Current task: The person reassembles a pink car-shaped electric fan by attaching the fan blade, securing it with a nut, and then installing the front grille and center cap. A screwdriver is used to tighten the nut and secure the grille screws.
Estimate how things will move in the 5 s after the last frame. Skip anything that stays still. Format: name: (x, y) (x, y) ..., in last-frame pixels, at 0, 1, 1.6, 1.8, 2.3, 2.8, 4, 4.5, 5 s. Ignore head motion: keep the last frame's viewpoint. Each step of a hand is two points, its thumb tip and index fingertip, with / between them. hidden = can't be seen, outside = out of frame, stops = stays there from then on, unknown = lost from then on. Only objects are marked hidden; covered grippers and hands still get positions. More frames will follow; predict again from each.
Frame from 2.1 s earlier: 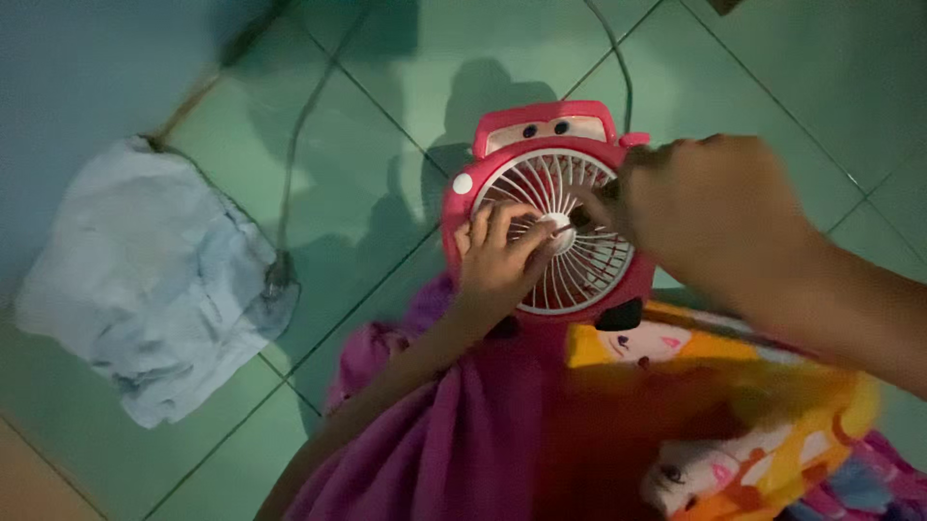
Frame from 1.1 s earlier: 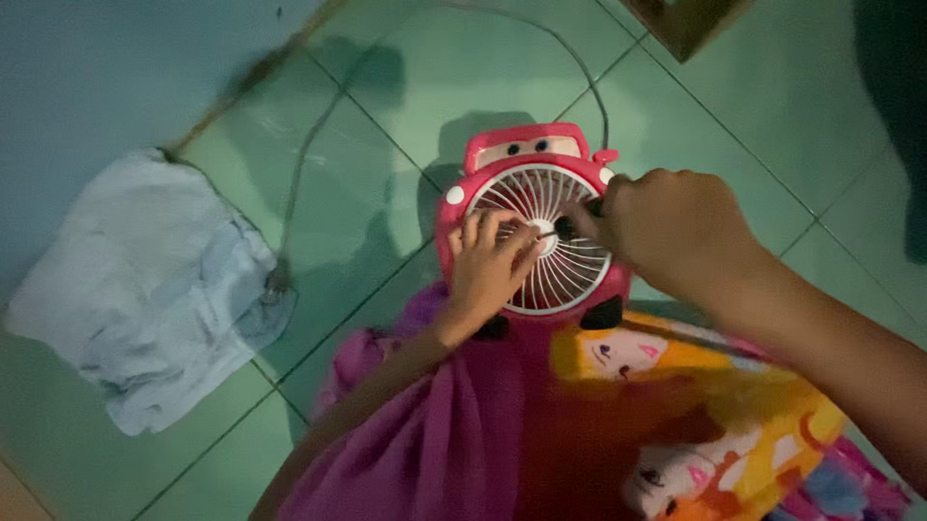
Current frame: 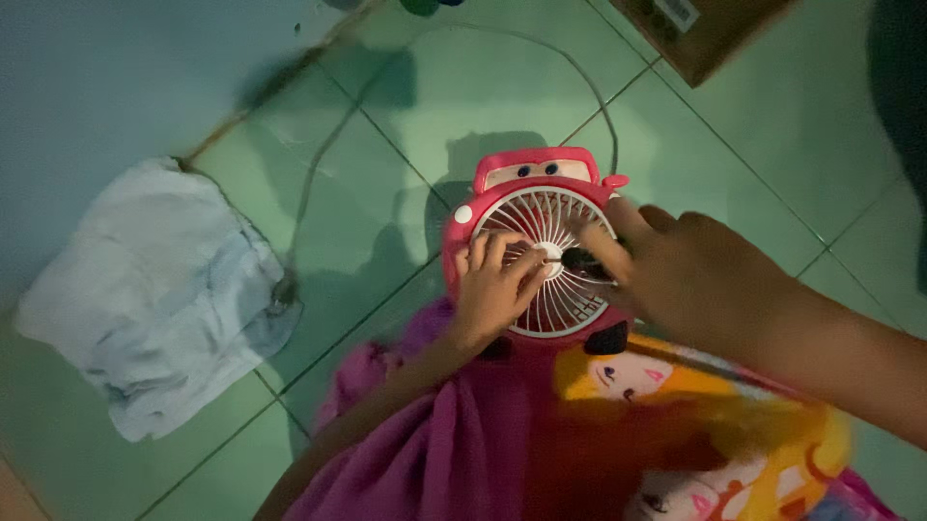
black and yellow screwdriver: (581, 259) (574, 247) (570, 231) (581, 227) (740, 219) (664, 281) (642, 303) stops
round red center cap: hidden hidden hidden hidden (712, 278) (712, 278) (724, 269) (618, 273) (589, 259)
left hand: (549, 273)/(542, 253) (548, 269)/(541, 250) (546, 270)/(540, 251) (547, 270)/(540, 250) (543, 274)/(538, 262) (540, 269)/(535, 254) (544, 270)/(539, 251) (544, 267)/(543, 257) (542, 244)/(539, 239)
right hand: (607, 285)/(597, 229) (594, 251)/(598, 221) (585, 263)/(630, 232) (610, 250)/(681, 235) (785, 228)/(791, 273) (680, 281)/(678, 291) (709, 270)/(727, 263) (607, 287)/(637, 259) (579, 277)/(593, 241)

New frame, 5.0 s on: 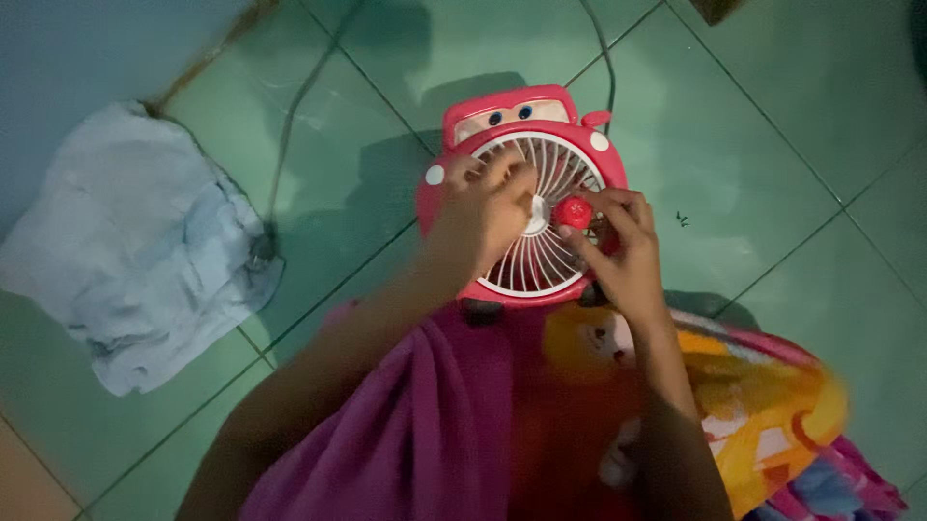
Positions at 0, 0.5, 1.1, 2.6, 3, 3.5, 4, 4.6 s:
round red center cap: (574, 214) (524, 211) (522, 215) (603, 218) (577, 208) (526, 208) stops
left hand: (524, 197)/(522, 192) (513, 224)/(489, 176) (509, 246)/(519, 210) (510, 219)/(518, 200) (511, 228)/(516, 207) (512, 227)/(503, 211) (506, 232)/(503, 211) (525, 216)/(500, 202)
right hand: (562, 234)/(579, 194) (521, 236)/(529, 194) (509, 232)/(538, 196) (612, 220)/(606, 221) (580, 221)/(588, 202) (535, 226)/(536, 204) (532, 240)/(540, 219) (514, 234)/(535, 203)

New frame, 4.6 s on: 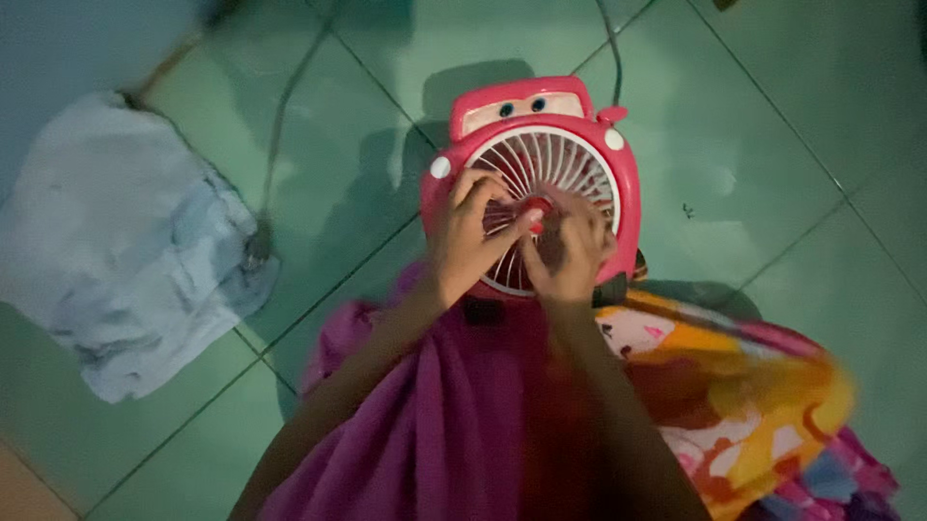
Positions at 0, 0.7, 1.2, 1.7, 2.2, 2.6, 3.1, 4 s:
left hand: (530, 216)/(503, 201) (509, 205)/(500, 196) (536, 215)/(500, 191) (526, 208)/(501, 193) (531, 204)/(499, 192) (530, 217)/(508, 195) (530, 217)/(504, 198) (499, 193)/(498, 185)
right hand: (518, 234)/(540, 201) (529, 242)/(528, 203) (518, 227)/(550, 213) (521, 234)/(544, 210) (514, 234)/(545, 218) (517, 232)/(560, 221) (525, 254)/(549, 231) (536, 282)/(564, 251)

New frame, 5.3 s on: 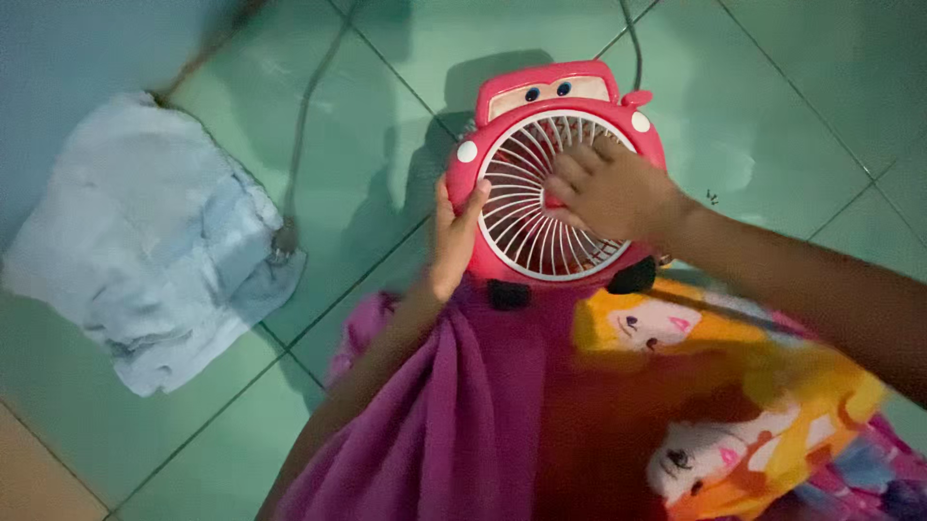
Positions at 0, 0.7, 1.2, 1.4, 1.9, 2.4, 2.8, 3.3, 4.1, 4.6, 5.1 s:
pink car-shaped electric fan: (555, 185) (563, 186) (555, 188) (558, 188) (556, 184) (557, 182) (552, 185) (556, 181) (557, 186) (465, 153) (535, 114)
left hand: (480, 186)/(462, 165) (488, 185)/(471, 161) (482, 185)/(468, 165) (483, 187)/(466, 172) (481, 195)/(460, 182) (484, 202)/(459, 187) (481, 199)/(465, 186) (481, 198)/(459, 184) (489, 189)/(463, 176) (437, 147)/(393, 121) (589, 118)/(591, 48)
right hand: (553, 217)/(564, 181) (570, 224)/(584, 176) (563, 226)/(568, 182) (558, 227)/(567, 185) (556, 214)/(576, 182) (560, 218)/(577, 164) (546, 194)/(580, 180) (543, 182)/(583, 179) (680, 251)/(691, 248) (687, 246)/(695, 246) (685, 243)/(692, 239)

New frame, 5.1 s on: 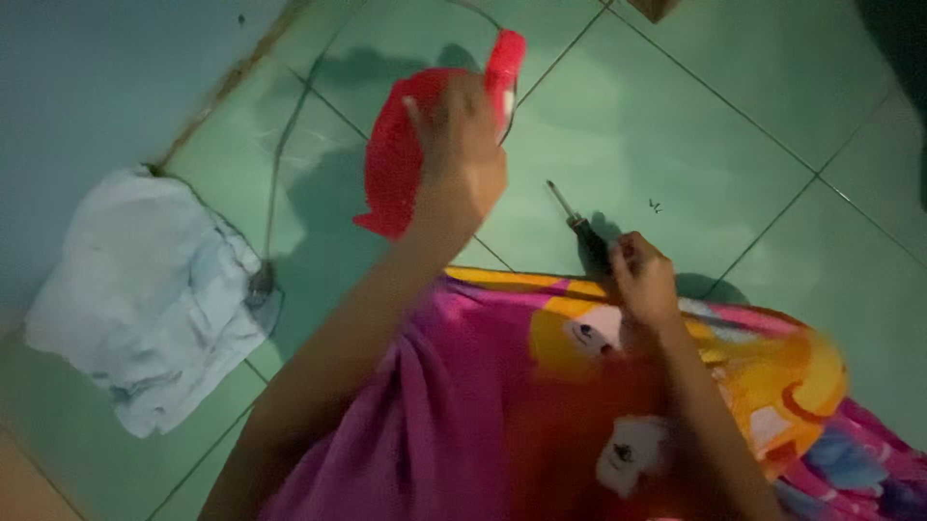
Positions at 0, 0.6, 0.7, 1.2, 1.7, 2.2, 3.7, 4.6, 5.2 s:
pink car-shaped electric fan: (435, 142) (494, 179) (503, 179) (523, 205) (502, 197) (500, 192) (510, 184) (510, 200) (510, 200)
small metal screw: hidden hidden hidden hidden hidden hidden hidden (583, 259) (534, 243)
left hand: (484, 140)/(469, 83) (586, 179)/(609, 143) (596, 188)/(610, 153) (583, 174)/(578, 127) (510, 200)/(485, 138) (515, 263)/(506, 156) (557, 239)/(506, 149) (570, 260)/(578, 244) (530, 247)/(531, 237)
right hand: (610, 245)/(619, 242) (623, 266)/(663, 243) (612, 266)/(633, 232) (572, 258)/(575, 239) (565, 251)/(571, 231) (660, 228)/(658, 204) (630, 199)/(634, 189) (589, 256)/(589, 262) (629, 262)/(658, 256)

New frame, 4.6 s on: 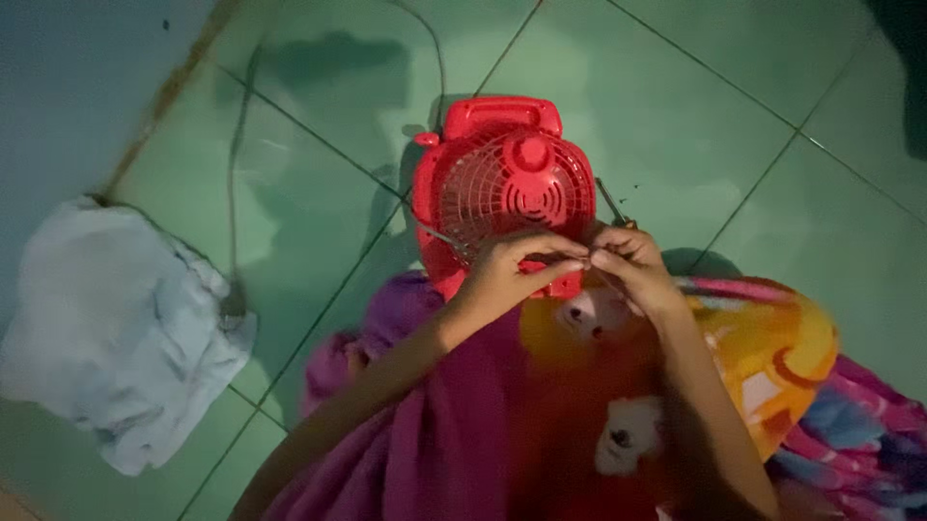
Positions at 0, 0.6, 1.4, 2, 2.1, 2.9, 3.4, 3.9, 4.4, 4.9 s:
pink car-shaped electric fan: (505, 197) (505, 197) (505, 197) (505, 197) (505, 197) (505, 197) (505, 197) (505, 197) (504, 230) (504, 226)
black and yellow screwdriver: (618, 217) (618, 217) (694, 208) (624, 225) (625, 226) (619, 226) (610, 217) (549, 97) (506, 103) (501, 106)
small metal screw: (588, 259) (536, 251) (507, 240) (520, 245) (522, 245) (520, 243) (509, 225) (462, 146) hidden hidden
left hand: (575, 266)/(583, 248) (532, 256)/(532, 244) (498, 249)/(500, 236) (509, 253)/(510, 242) (510, 254)/(510, 243) (509, 250)/(510, 239) (502, 259)/(485, 214) (428, 217)/(417, 190) (453, 197)/(438, 164) (460, 200)/(442, 161)
right hand: (594, 252)/(594, 258) (635, 251)/(665, 241) (737, 203)/(699, 203) (672, 209)/(632, 227) (674, 211)/(634, 218) (666, 213)/(630, 219) (665, 206)/(615, 217) (571, 68)/(580, 84) (512, 85)/(527, 98) (507, 89)/(519, 97)

